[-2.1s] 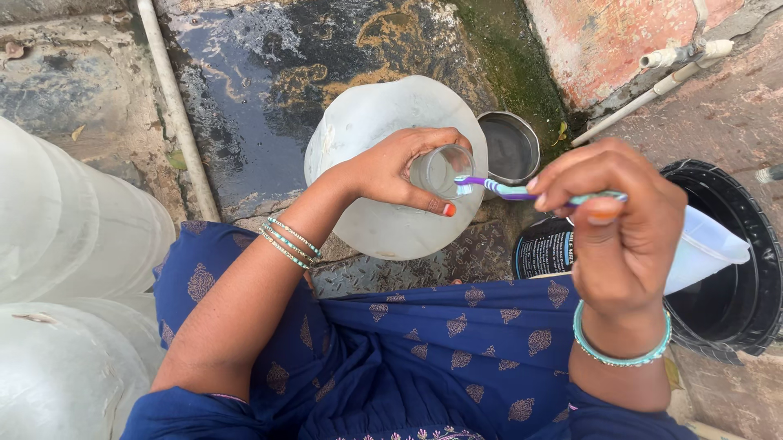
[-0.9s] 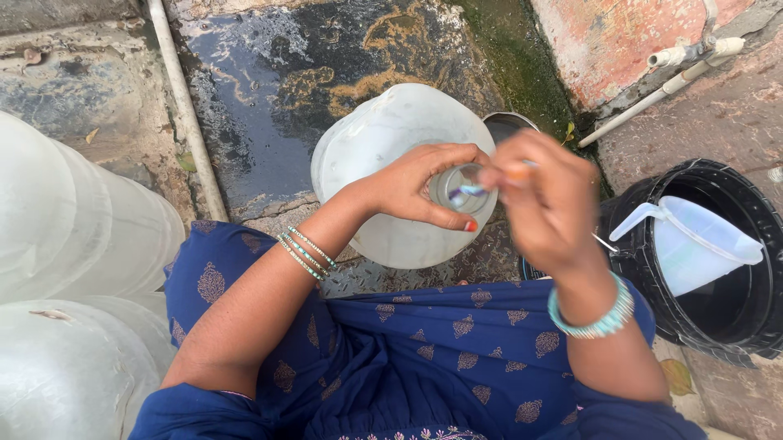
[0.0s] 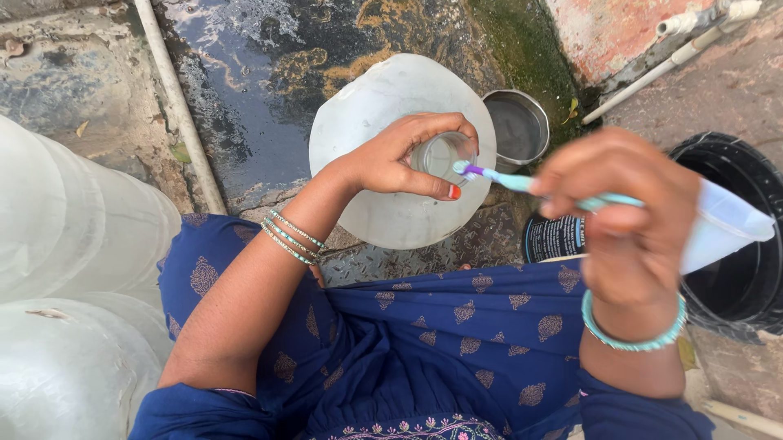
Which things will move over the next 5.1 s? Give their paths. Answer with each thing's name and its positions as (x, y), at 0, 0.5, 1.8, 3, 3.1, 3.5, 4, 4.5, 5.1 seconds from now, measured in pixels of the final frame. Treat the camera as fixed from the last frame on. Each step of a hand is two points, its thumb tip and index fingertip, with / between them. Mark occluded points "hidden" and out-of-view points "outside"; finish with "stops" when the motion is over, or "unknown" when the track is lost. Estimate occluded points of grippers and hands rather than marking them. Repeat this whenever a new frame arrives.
purple and teal toothbrush: (541, 187) (529, 199) (474, 158) (549, 171) (515, 169) (559, 184) (552, 191) (559, 200) (548, 195)
left hand: (455, 199)/(473, 153) (447, 204)/(468, 160) (457, 196)/(467, 134) (438, 189)/(461, 122) (435, 194)/(464, 128) (437, 197)/(466, 134) (461, 184)/(472, 123) (442, 206)/(476, 147) (439, 202)/(472, 148)
right hand: (584, 201)/(544, 201) (554, 209)/(530, 210) (491, 149)/(485, 165) (600, 171)/(553, 170) (546, 163)/(520, 170) (605, 183)/(559, 186) (585, 202)/(554, 204) (607, 210)/(561, 209) (580, 200)/(543, 206)

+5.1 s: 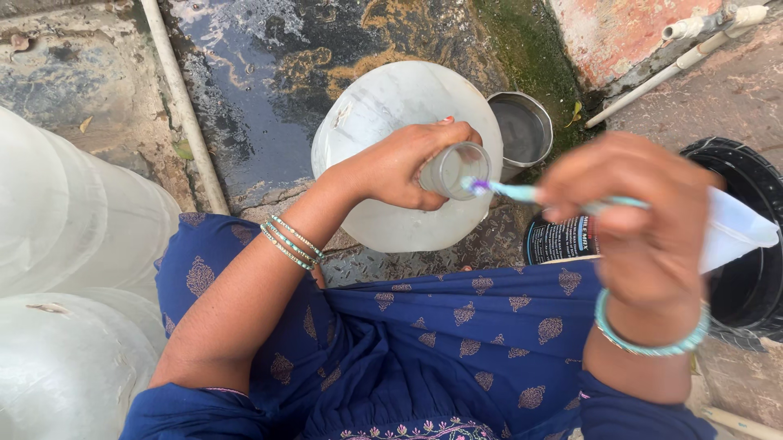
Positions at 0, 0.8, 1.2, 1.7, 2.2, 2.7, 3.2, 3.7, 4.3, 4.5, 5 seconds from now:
large translucent water jug: (405, 155) (396, 145) (393, 154) (397, 156) (397, 150) (401, 145) (381, 155) (391, 158) (378, 149) stops
purple and teal toothbrush: (551, 197) (473, 156) (467, 162) (463, 163) (466, 157) (474, 153) (459, 165) (458, 166) (456, 168) (505, 172) (486, 159)
left hand: (441, 202)/(475, 150) (444, 181)/(461, 112) (437, 200)/(472, 137) (444, 198)/(476, 145) (447, 192)/(479, 133) (464, 180)/(475, 116) (435, 192)/(472, 132) (465, 208)/(489, 128) (434, 192)/(474, 134) (433, 190)/(469, 131) (436, 178)/(455, 117)
right hand: (582, 202)/(545, 208) (487, 146)/(485, 159) (469, 148)/(471, 163) (448, 159)/(468, 167) (469, 149)/(478, 160) (476, 141)/(487, 158) (467, 161)/(476, 175) (471, 162)/(482, 173) (465, 152)/(472, 171) (547, 173)/(529, 189) (512, 163)/(504, 173)

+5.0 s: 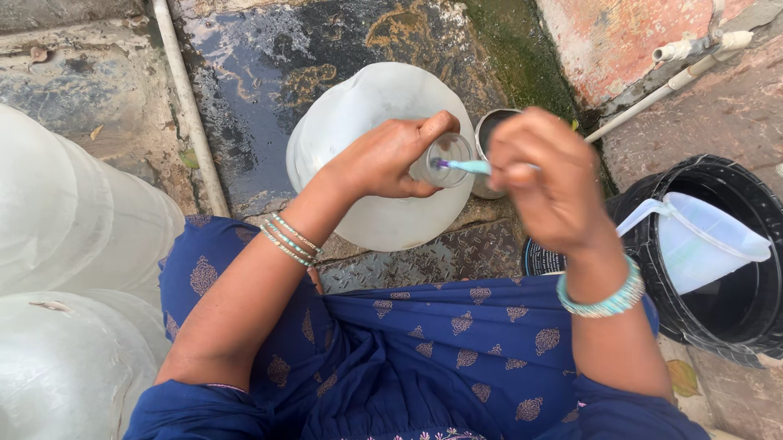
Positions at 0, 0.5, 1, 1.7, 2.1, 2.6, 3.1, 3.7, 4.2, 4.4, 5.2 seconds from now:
purple and teal toothbrush: (483, 167) (485, 187) (476, 170) (527, 210) (486, 177) (462, 183) (464, 183) (467, 183) (475, 170) (548, 189) (456, 164)
left hand: (436, 189)/(455, 130) (426, 205)/(456, 150) (450, 193)/(462, 135) (434, 205)/(463, 154) (447, 195)/(464, 138) (427, 209)/(462, 159) (456, 198)/(471, 134) (423, 209)/(461, 149) (449, 196)/(465, 136) (445, 186)/(459, 131) (458, 200)/(464, 133)
right hand: (508, 170)/(501, 182) (505, 200)/(503, 209) (478, 183)/(488, 177) (556, 237)/(549, 233) (494, 184)/(498, 186) (469, 193)/(478, 190) (459, 173)/(470, 172) (474, 187)/(479, 191) (483, 156)/(485, 170) (586, 197)/(562, 205) (465, 147)/(470, 156)

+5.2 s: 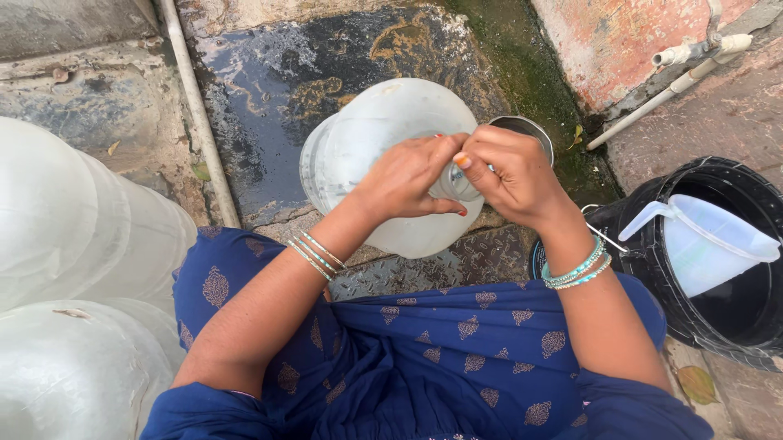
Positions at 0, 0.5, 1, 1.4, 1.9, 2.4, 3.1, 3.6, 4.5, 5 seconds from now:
purple and teal toothbrush: (458, 170) (461, 175) (470, 166) (488, 188) (513, 191) (532, 192) (466, 176) (461, 179) (543, 183) (541, 198)
left hand: (461, 205)/(466, 140) (453, 203)/(471, 154) (454, 190)/(459, 128) (425, 211)/(454, 146) (441, 213)/(472, 159) (440, 203)/(465, 147) (456, 217)/(466, 149) (456, 209)/(461, 154) (450, 203)/(470, 149) (432, 213)/(465, 164)
right hand: (466, 154)/(472, 162) (468, 161)/(476, 168) (472, 152)/(480, 163) (516, 181)/(507, 195) (540, 183)/(532, 200) (567, 177)/(543, 199) (475, 148)/(478, 171) (468, 153)/(470, 168) (586, 172)/(552, 184) (587, 186)/(560, 200)

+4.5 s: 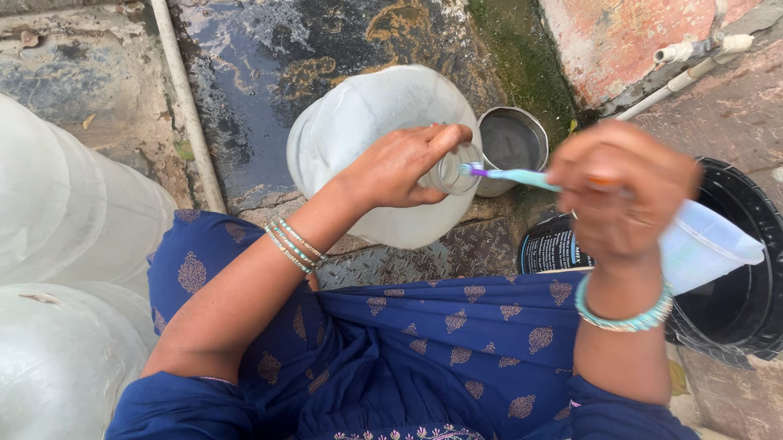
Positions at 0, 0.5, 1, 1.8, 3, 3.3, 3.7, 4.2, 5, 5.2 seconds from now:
purple and teal toothbrush: (541, 180) (534, 192) (533, 203) (447, 178) (466, 178) (451, 183) (528, 209) (527, 194) (474, 178) (529, 194)
left hand: (443, 195)/(466, 140) (425, 203)/(460, 155) (436, 210)/(462, 152) (420, 208)/(454, 154) (420, 203)/(454, 162) (425, 206)/(459, 168) (433, 203)/(463, 158) (433, 177)/(453, 120) (451, 205)/(471, 144) (452, 208)/(470, 150)
right hand: (587, 170)/(549, 180) (588, 185)/(556, 198) (567, 197)/(550, 204) (458, 158)/(462, 170) (479, 157)/(484, 174) (464, 184)/(479, 178) (568, 235)/(564, 215) (585, 203)/(566, 177) (505, 163)/(504, 174) (584, 192)/(565, 203)

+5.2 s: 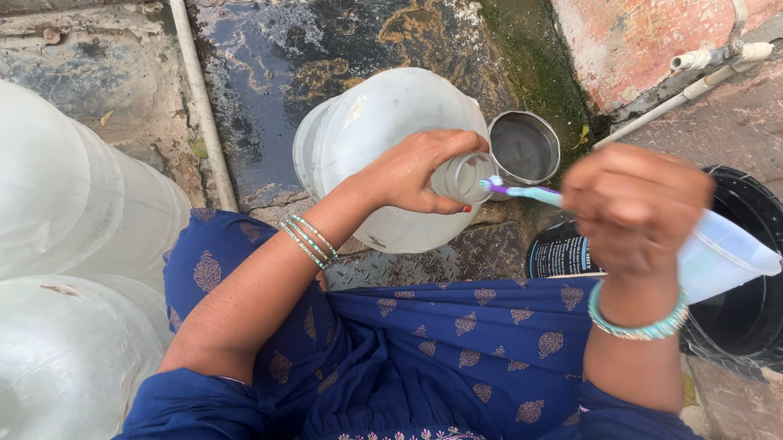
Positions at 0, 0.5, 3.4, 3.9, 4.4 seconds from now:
large translucent water jug: (391, 158) (396, 153) (381, 87) hidden hidden
purple and teal toothbrush: (553, 198) (541, 199) (497, 158) stops
green scrub pad: hidden hidden (450, 210) (544, 137) (527, 129)
left hand: (464, 210)/(483, 154) (456, 202)/(480, 151) (428, 93)/(422, 68) unknown
right hand: (602, 197)/(581, 209) (574, 229)/(559, 222) (445, 202)/(445, 202) (563, 119)/(540, 122) (532, 114)/(528, 114)

